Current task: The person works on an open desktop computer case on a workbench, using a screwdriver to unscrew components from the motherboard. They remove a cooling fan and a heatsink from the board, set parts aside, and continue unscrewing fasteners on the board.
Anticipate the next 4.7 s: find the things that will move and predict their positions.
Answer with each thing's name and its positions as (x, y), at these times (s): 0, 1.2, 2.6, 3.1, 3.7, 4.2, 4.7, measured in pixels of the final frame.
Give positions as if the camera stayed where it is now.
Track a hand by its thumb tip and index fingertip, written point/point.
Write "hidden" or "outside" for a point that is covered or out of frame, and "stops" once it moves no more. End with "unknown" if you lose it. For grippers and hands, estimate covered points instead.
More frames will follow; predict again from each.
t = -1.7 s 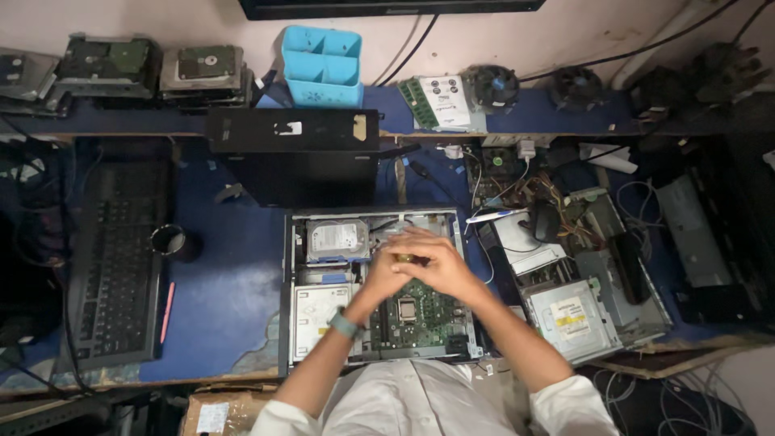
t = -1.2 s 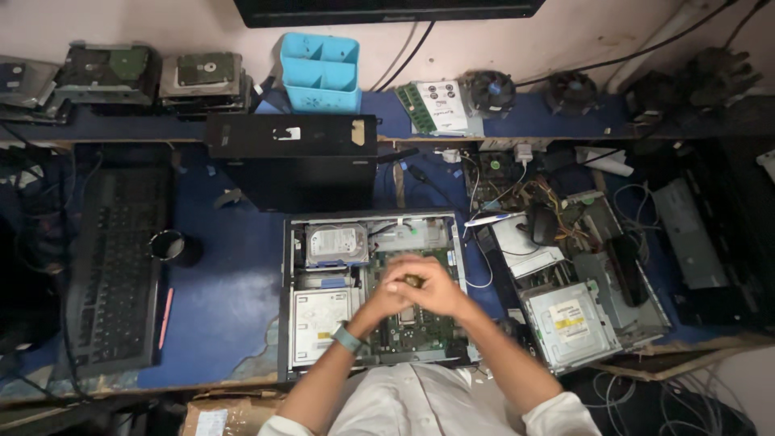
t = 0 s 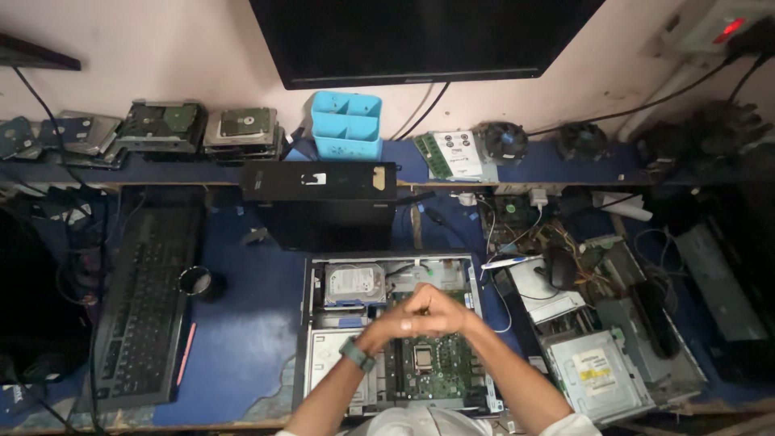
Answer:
yellow screwdriver: (423, 311) hidden hidden (451, 345) (432, 401) (434, 417) (433, 435)
left hand: (440, 329)/(442, 314) (436, 309)/(434, 302) (435, 305)/(437, 295) (369, 359)/(361, 339) (352, 379)/(343, 362) stops
right hand: (405, 318)/(418, 328) (397, 319)/(423, 317) (405, 298)/(420, 317) (499, 343)/(510, 371) (449, 399)/(463, 426) (452, 416)/outside outside

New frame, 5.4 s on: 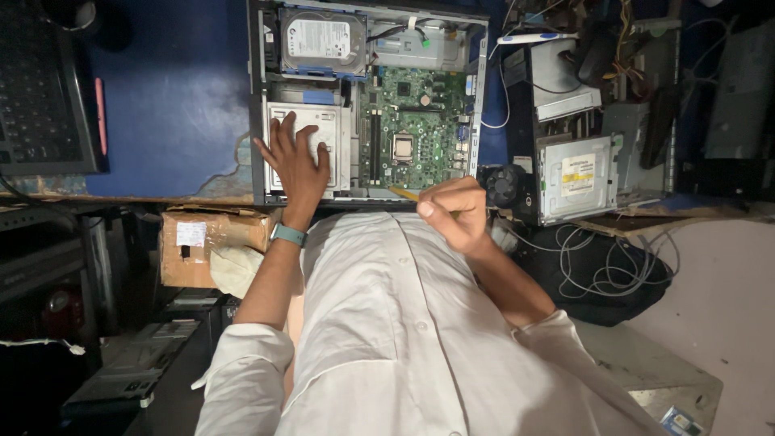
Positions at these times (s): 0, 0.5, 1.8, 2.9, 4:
left hand: (322, 148)/(314, 130) (320, 147)/(313, 130) (426, 209)/(436, 184) (421, 207)/(429, 184) (416, 223)/(406, 209)
right hand: (421, 203)/(452, 222) (418, 202)/(448, 223) (422, 211)/(399, 195) (413, 214)/(403, 188) (414, 220)/(405, 202)

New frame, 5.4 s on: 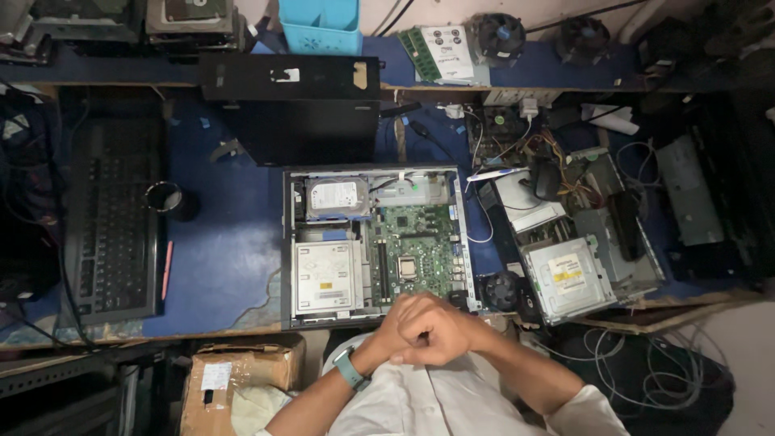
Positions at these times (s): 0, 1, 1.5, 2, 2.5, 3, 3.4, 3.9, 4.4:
yellow screwdriver: (421, 339) (438, 311) (449, 293) (500, 236) (478, 203) (469, 199) stops
left hand: (437, 331)/(439, 316) (437, 347)/(433, 329) (433, 313)/(435, 281) (398, 278)/(401, 269) (400, 285)/(400, 277) stops
right hand: (397, 360)/(433, 340) (398, 356)/(439, 341) (463, 306)/(475, 314) (563, 233)/(561, 266) (494, 195)/(509, 224) (474, 185)/(490, 210) stops

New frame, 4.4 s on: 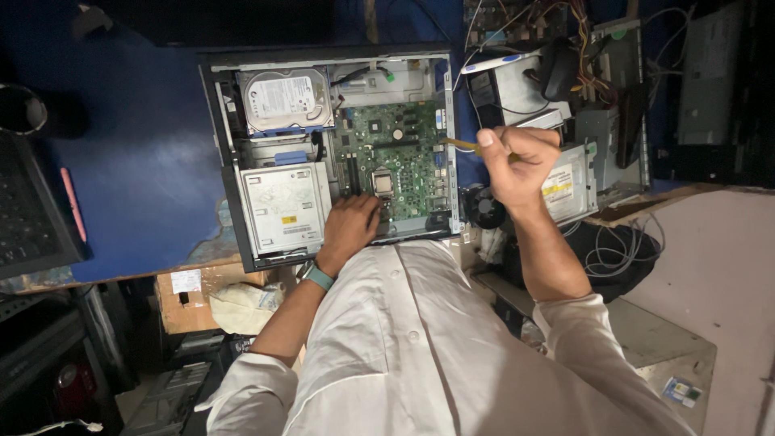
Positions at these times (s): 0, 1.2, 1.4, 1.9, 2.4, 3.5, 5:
yellow screwdriver: (473, 147) (477, 152) (477, 151) (477, 150) hidden (520, 148) (520, 140)
left hand: (377, 213)/(376, 206) (378, 215)/(377, 208) (378, 216)/(378, 208) (379, 213)/(381, 204) (468, 164)/(477, 118) (522, 166)/(526, 142) (540, 162)/(537, 131)
right hand: (485, 130)/(504, 162) (488, 132)/(505, 165) (487, 132)/(505, 165) (488, 130)/(509, 164) (466, 150)/(474, 140) (506, 154)/(543, 145) (505, 144)/(542, 130)

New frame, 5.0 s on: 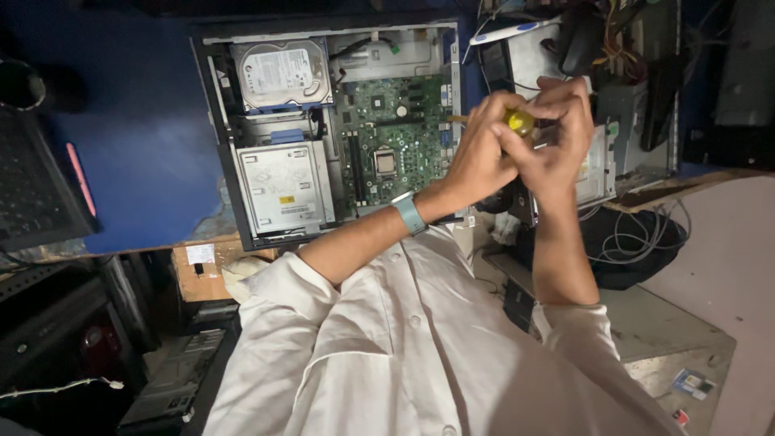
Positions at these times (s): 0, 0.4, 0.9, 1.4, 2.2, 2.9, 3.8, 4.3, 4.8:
yellow screwdriver: (509, 121) (511, 117) (513, 111) (508, 143) (499, 138) (484, 115) (492, 115) (497, 144) (487, 175)
left hand: (532, 144)/(529, 111) (534, 137)/(524, 120) (508, 132)/(505, 111) (518, 156)/(509, 134) (504, 145)/(501, 123) (501, 133)/(510, 108) (513, 128)/(512, 110) (518, 147)/(507, 143) (519, 178)/(491, 177)
right hand: (491, 125)/(531, 110) (494, 131)/(512, 133) (472, 100)/(491, 117) (477, 143)/(493, 145) (472, 137)/(488, 145) (494, 129)/(479, 106) (507, 135)/(494, 107) (480, 161)/(487, 129) outside

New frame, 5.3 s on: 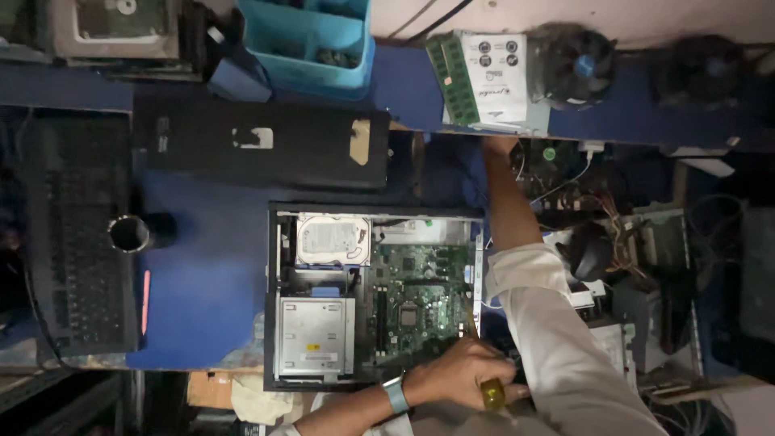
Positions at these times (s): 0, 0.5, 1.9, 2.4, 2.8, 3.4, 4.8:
yellow screwdriver: (486, 373) (484, 377) (469, 379) (478, 392) (486, 391) (524, 384) (250, 383)
small silver screw: hidden hidden (517, 327) (496, 375) (540, 390) hidden hidden
left hand: (519, 396)/(488, 387) (515, 398)/(486, 388) (509, 381)/(473, 381) (513, 397)/(484, 392) (521, 395)/(488, 393) (566, 400)/(536, 393) (191, 342)/(206, 367)
right hand: (484, 82)/(503, 65) (476, 73)/(510, 48) (524, 330)/(520, 313) (499, 383)/(497, 371) (538, 399)/(539, 391) (601, 424)/(603, 418) (391, 311)/(393, 305)

